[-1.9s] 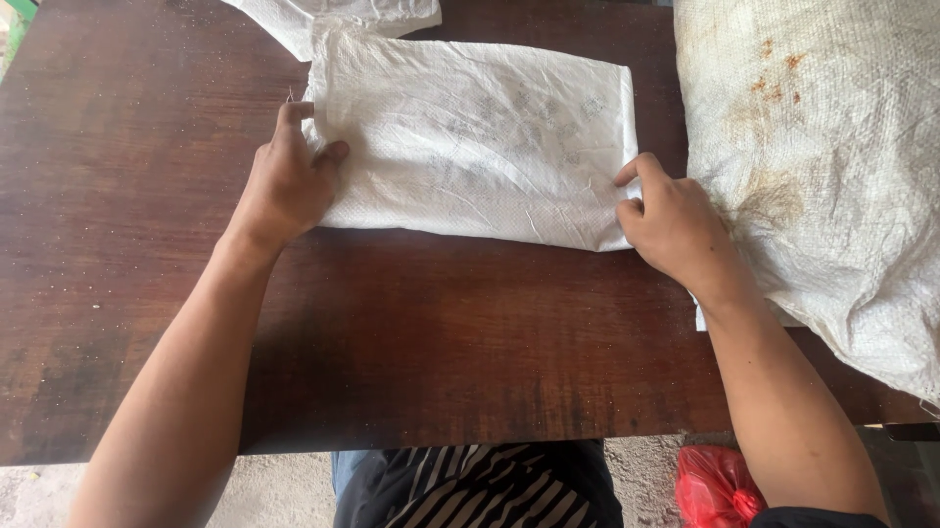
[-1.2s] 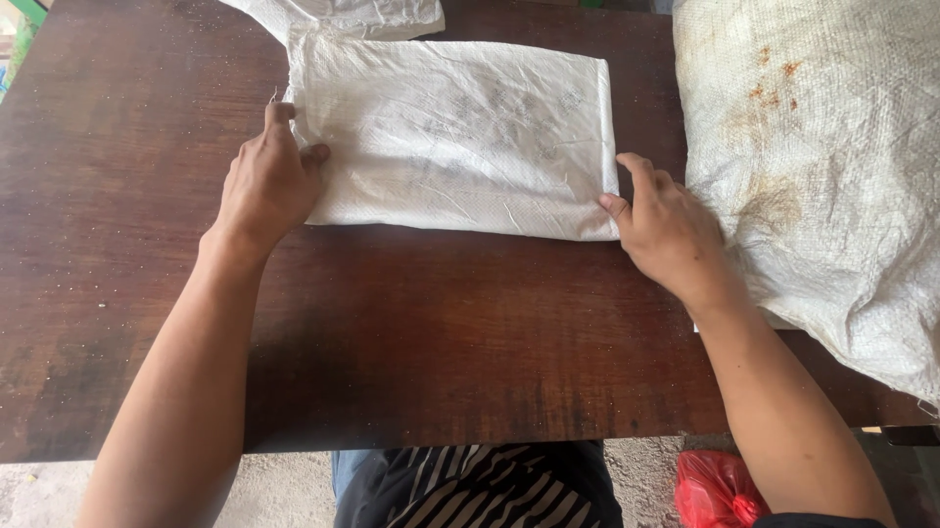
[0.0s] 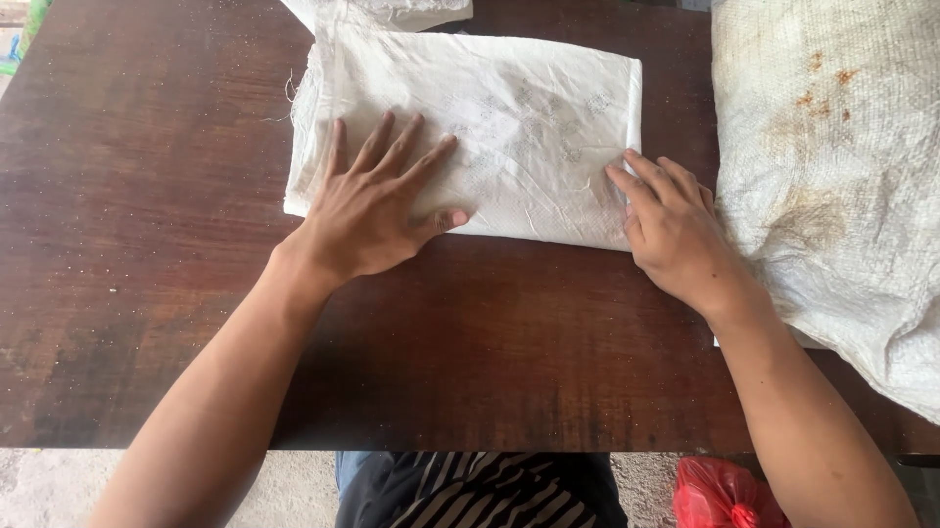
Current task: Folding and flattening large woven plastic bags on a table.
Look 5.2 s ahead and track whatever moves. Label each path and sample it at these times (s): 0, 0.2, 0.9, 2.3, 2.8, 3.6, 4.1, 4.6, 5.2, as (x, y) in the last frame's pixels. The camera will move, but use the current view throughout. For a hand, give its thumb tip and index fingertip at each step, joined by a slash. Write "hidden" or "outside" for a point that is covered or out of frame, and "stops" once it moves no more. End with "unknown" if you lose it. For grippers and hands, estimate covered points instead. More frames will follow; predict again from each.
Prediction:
left hand: (464, 218)/(455, 131) (467, 218)/(456, 141) (466, 223)/(454, 144) (489, 243)/(491, 233) (477, 246)/(489, 226) (471, 189)/(482, 159) (393, 119)/(426, 118) (400, 130)/(412, 121) (430, 166)/(417, 161)
right hand: (628, 211)/(615, 168) (629, 211)/(616, 169) (543, 270)/(537, 192) (524, 278)/(525, 247) (528, 275)/(522, 249) (537, 263)/(526, 239) (536, 262)/(526, 237) (543, 253)/(525, 235) (571, 225)/(569, 206)

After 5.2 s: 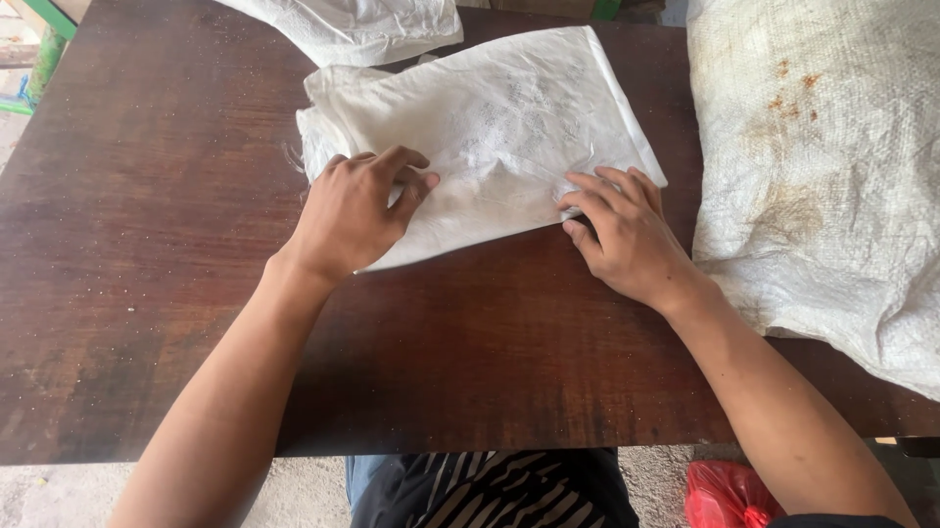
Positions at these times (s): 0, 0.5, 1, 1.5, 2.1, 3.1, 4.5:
folded white woven plastic bag: (482, 148) (481, 164) (490, 172) (497, 169) (499, 168) (494, 178) (492, 188)
left hand: (430, 175)/(418, 172) (417, 186)/(430, 179) (401, 150)/(423, 153) (414, 171)/(411, 182) (362, 137)/(366, 133) (397, 153)/(367, 110) (409, 170)/(419, 142)
right hand: (567, 229)/(565, 211) (551, 245)/(552, 205) (545, 247)/(531, 237) (595, 227)/(572, 196) (608, 236)/(561, 220) (606, 252)/(550, 240) (529, 325)/(521, 254)

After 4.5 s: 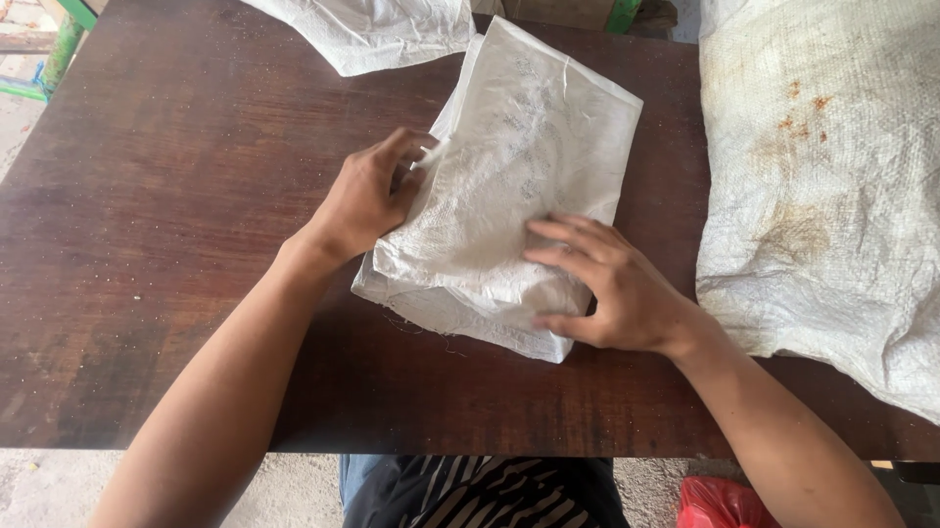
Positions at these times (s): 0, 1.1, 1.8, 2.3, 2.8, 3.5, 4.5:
left hand: (420, 173)/(431, 145) (438, 196)/(428, 154) (424, 193)/(423, 143) (443, 216)/(459, 191) (426, 155)/(430, 148) (418, 195)/(447, 183) (408, 196)/(440, 175)
right hand: (534, 331)/(528, 260) (532, 274)/(543, 254) (540, 276)/(550, 254) (561, 275)/(570, 253) (511, 343)/(520, 280) (512, 352)/(509, 268) (603, 250)/(564, 242)

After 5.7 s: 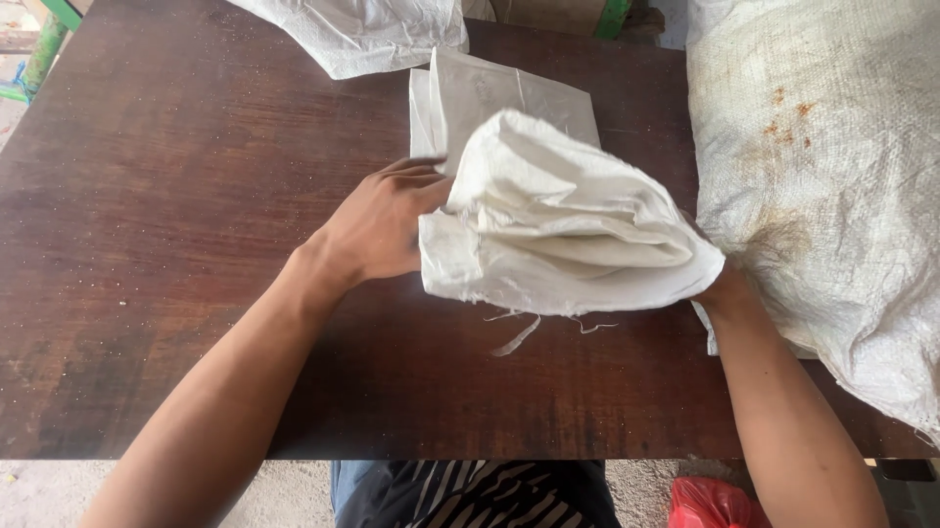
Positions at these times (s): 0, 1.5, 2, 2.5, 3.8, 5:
folded white woven plastic bag: (546, 198) (511, 168) (513, 162) (505, 171) stops
left hand: (468, 241)/(466, 185) (463, 193)/(434, 211) (450, 172)/(414, 214) (446, 190)/(390, 105) (465, 202)/(488, 164) (512, 271)/(511, 181)
right hand: (627, 216)/(617, 182) (587, 177)/(580, 170) (598, 157)/(630, 157) (579, 193)/(567, 142) (586, 194)/(575, 151) (576, 199)/(592, 135)

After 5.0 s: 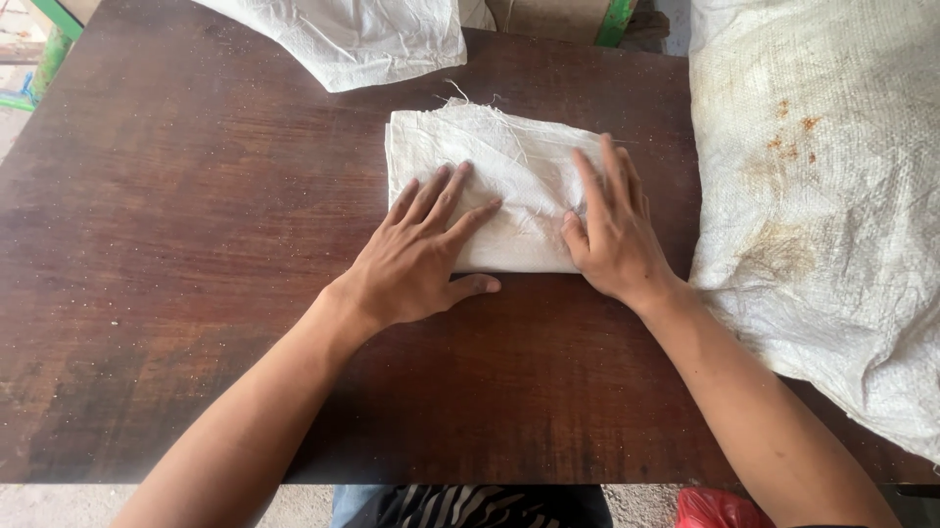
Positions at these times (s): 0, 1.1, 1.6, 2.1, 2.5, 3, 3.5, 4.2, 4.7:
folded white woven plastic bag: (496, 191) (492, 188) (493, 188) (496, 187) (494, 181) (498, 178) (514, 195) (512, 192) (513, 216)
left hand: (501, 291)/(499, 198) (499, 289)/(493, 198) (495, 282)/(492, 203) (481, 283)/(489, 206) (482, 272)/(488, 211) (403, 239)/(462, 194) (476, 289)/(495, 223) (406, 237)/(380, 98) (444, 227)/(457, 209)
right hand: (568, 214)/(582, 149) (560, 212)/(565, 170) (515, 280)/(518, 216) (511, 277)/(515, 222) (512, 264)/(514, 218) (530, 241)/(531, 210) (518, 269)/(525, 237) (550, 252)/(567, 215) (561, 278)/(561, 237)

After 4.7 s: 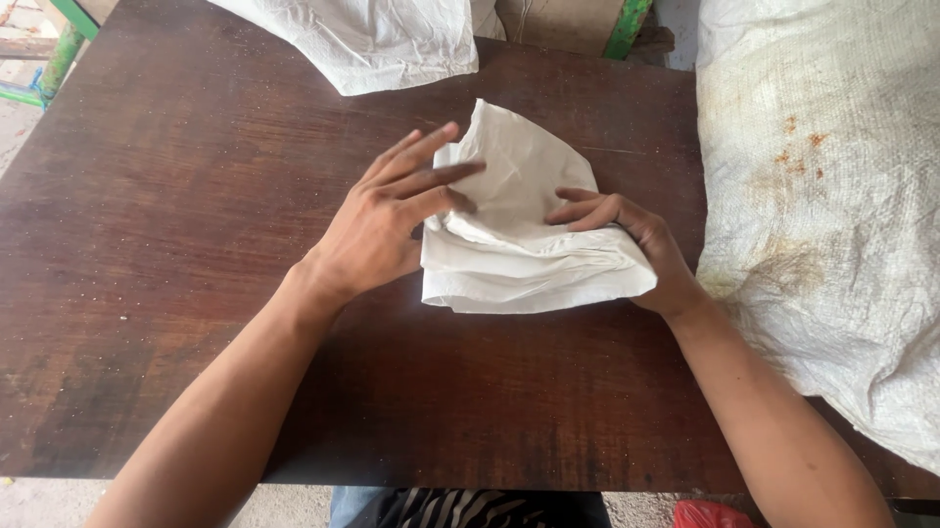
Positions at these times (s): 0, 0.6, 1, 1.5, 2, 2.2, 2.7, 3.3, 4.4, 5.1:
folded white woven plastic bag: (524, 217) (516, 228) (523, 198) (526, 193) (520, 192) (517, 193) (518, 193) (517, 194) (511, 197) (505, 193)
left hand: (455, 226)/(469, 208) (409, 235)/(477, 218) (457, 230)/(453, 205) (461, 196)/(410, 242) (451, 190)/(421, 223) (477, 191)/(416, 242) (473, 181)/(433, 221) (470, 181)/(425, 213) (468, 188)/(430, 218) (457, 182)/(430, 193)
right hand: (570, 280)/(571, 240) (554, 299)/(545, 252) (572, 259)/(555, 223) (586, 210)/(569, 222) (574, 204)/(592, 242) (565, 207)/(576, 237) (569, 195)/(570, 190) (572, 189)/(569, 181) (557, 192)/(566, 180) (533, 272)/(546, 184)

